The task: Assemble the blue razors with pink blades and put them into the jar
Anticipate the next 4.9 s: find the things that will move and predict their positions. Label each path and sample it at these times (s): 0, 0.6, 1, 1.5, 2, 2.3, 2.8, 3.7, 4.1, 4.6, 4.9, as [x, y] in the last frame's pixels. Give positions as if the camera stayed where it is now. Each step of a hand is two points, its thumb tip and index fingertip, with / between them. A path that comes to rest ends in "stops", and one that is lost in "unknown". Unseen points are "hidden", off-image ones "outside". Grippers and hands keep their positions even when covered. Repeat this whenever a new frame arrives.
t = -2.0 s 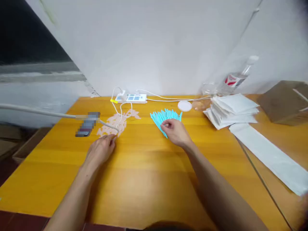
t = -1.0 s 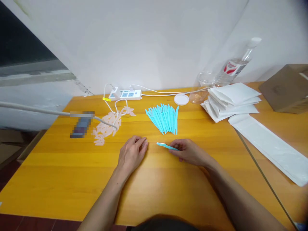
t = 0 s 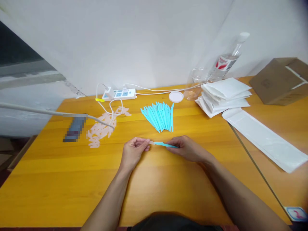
blue razor: [167, 146] [168, 146] [167, 146] [165, 151] [166, 152] stops
blue razor: hidden hidden hidden hidden [171, 114] [175, 113] [172, 131] [167, 140] [165, 143] [170, 153] [167, 157]
pale pink blade cap: [151, 142] [152, 143] [151, 143] [155, 150] hidden hidden hidden hidden hidden hidden hidden
pale pink blade cap: hidden hidden hidden hidden hidden hidden hidden [151, 141] [157, 143] hidden hidden
left hand: [150, 139]/[147, 141] [150, 143]/[150, 147] [149, 144]/[148, 147] [154, 150]/[156, 153] [157, 152]/[158, 150] [144, 146]/[146, 143] [105, 140]/[104, 139] [151, 140]/[150, 139] [156, 144]/[157, 143] [165, 157]/[170, 150] [146, 151]/[149, 141]
right hand: [168, 148]/[168, 153] [169, 147]/[165, 151] [168, 148]/[166, 152] [162, 151]/[162, 151] [172, 116]/[176, 116] [175, 115]/[177, 119] [173, 133]/[169, 135] [171, 142]/[167, 140] [167, 144]/[165, 145] [175, 120]/[177, 119] [176, 118]/[178, 120]

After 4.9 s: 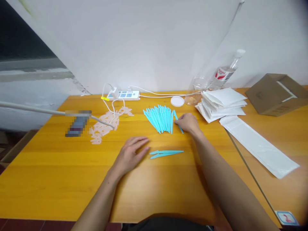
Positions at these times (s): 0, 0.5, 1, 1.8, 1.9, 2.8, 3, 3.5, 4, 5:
blue razor: [179, 122] [166, 135] [167, 139] [167, 139] [167, 139] [171, 150] [164, 150] stops
blue razor: hidden hidden hidden hidden hidden [172, 122] [174, 121] [183, 120] [167, 134] [165, 139]
pale pink blade cap: hidden hidden [146, 136] [152, 140] [151, 140] hidden hidden hidden hidden hidden
pale pink blade cap: hidden hidden hidden hidden hidden hidden hidden hidden [130, 128] [150, 139]
left hand: [147, 149]/[151, 141] [118, 128]/[116, 129] [144, 136]/[142, 136] [151, 141]/[150, 141] [150, 141]/[149, 141] [162, 161]/[171, 154] [159, 160]/[166, 148] [117, 124]/[121, 123] [129, 131]/[131, 130] [147, 141]/[147, 139]
right hand: [177, 121]/[179, 124] [169, 137]/[165, 136] [170, 141]/[166, 142] [170, 141]/[166, 142] [170, 141]/[166, 141] [174, 124]/[176, 123] [173, 121]/[176, 124] [183, 124]/[185, 125] [172, 136]/[170, 135] [167, 140]/[166, 142]

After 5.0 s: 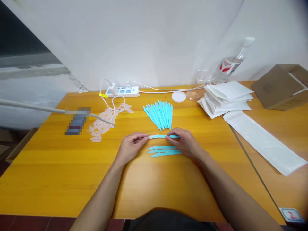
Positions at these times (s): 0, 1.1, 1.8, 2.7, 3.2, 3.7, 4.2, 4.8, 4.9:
blue razor: [166, 136] [170, 146] [164, 147] stops
blue razor: hidden hidden [176, 115] [168, 136] [165, 134] [164, 143] stops
blue razor: hidden hidden hidden hidden hidden hidden [173, 118] [171, 134] [171, 135]
pale pink blade cap: hidden hidden hidden [140, 131] [148, 135] hidden hidden hidden hidden
left hand: [148, 138]/[148, 136] [164, 160]/[170, 151] [134, 130]/[137, 126] [139, 130]/[139, 130] [147, 135]/[145, 135] [150, 143]/[153, 143] [144, 136]/[145, 137] [130, 114]/[131, 113] [130, 116]/[131, 115]
right hand: [168, 137]/[167, 139] [170, 120]/[173, 120] [176, 117]/[176, 121] [175, 135]/[176, 140] [174, 134]/[176, 141] [173, 140]/[175, 145] [171, 117]/[173, 120] [176, 135]/[179, 140] [176, 135]/[179, 140]

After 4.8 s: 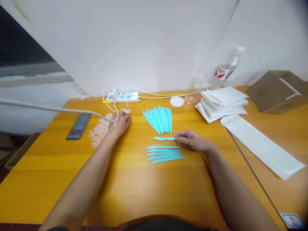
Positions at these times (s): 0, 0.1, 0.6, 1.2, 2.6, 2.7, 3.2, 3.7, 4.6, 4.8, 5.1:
blue razor: [170, 139] [170, 139] [169, 139] [164, 138] [166, 144] [167, 146] [163, 148] stops
blue razor: hidden hidden hidden hidden hidden hidden [173, 122] [167, 135] [166, 140] [164, 139] [163, 143]
left hand: [130, 119]/[131, 118] [130, 121]/[132, 120] [131, 126]/[132, 127] [141, 138]/[141, 137] [158, 151]/[164, 145] [160, 153]/[166, 150] [126, 116]/[129, 114] [133, 125]/[134, 126] [156, 139]/[156, 138] [151, 136]/[152, 136] [148, 137]/[150, 137]
right hand: [174, 139]/[177, 144] [175, 139]/[178, 144] [173, 140]/[174, 144] [171, 139]/[166, 137] [172, 126]/[173, 129] [170, 123]/[173, 124] [172, 122]/[174, 125] [171, 136]/[171, 138] [169, 139]/[169, 144] [168, 140]/[166, 144] [167, 143]/[165, 146]

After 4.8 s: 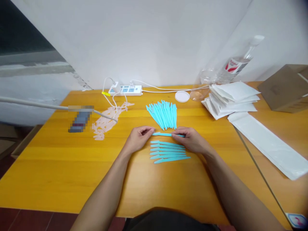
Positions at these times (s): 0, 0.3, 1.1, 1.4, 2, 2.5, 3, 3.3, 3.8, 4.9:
blue razor: [168, 135] [167, 138] stops
blue razor: hidden hidden hidden hidden [185, 118] [176, 126] [167, 132] [169, 133] [168, 135] [168, 137]
pale pink blade cap: hidden hidden hidden hidden hidden [143, 122] [153, 133] [154, 131] [158, 134] hidden
left hand: [155, 131]/[156, 131] [152, 132]/[153, 132] [157, 139]/[161, 134] [161, 144]/[165, 138] [128, 112]/[131, 111] [144, 122]/[144, 121] [153, 132]/[152, 131] [154, 132]/[153, 131] [158, 133]/[158, 132] [155, 150]/[158, 133]
right hand: [172, 136]/[171, 140] [172, 138]/[169, 141] [176, 118]/[179, 120] [174, 116]/[177, 119] [183, 116]/[188, 117] [178, 126]/[175, 129] [172, 134]/[167, 133] [172, 134]/[168, 134] [169, 137]/[165, 138] [171, 141]/[168, 138]

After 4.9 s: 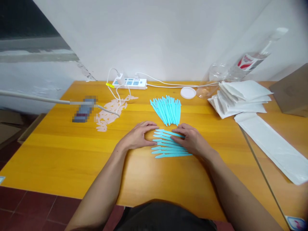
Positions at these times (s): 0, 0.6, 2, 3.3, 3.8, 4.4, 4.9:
blue razor: hidden hidden hidden [187, 113] [184, 122] [171, 131] [170, 133]
left hand: [156, 144]/[161, 128] [156, 150]/[161, 129] [151, 128]/[154, 124] [114, 117]/[113, 116] [122, 119]/[124, 115] [156, 127]/[152, 128] [160, 132]/[157, 132]
right hand: [173, 137]/[171, 134] [174, 135]/[171, 134] [183, 116]/[184, 118] [186, 115]/[186, 114] [186, 127]/[182, 121] [179, 136]/[173, 130] [178, 141]/[173, 132]

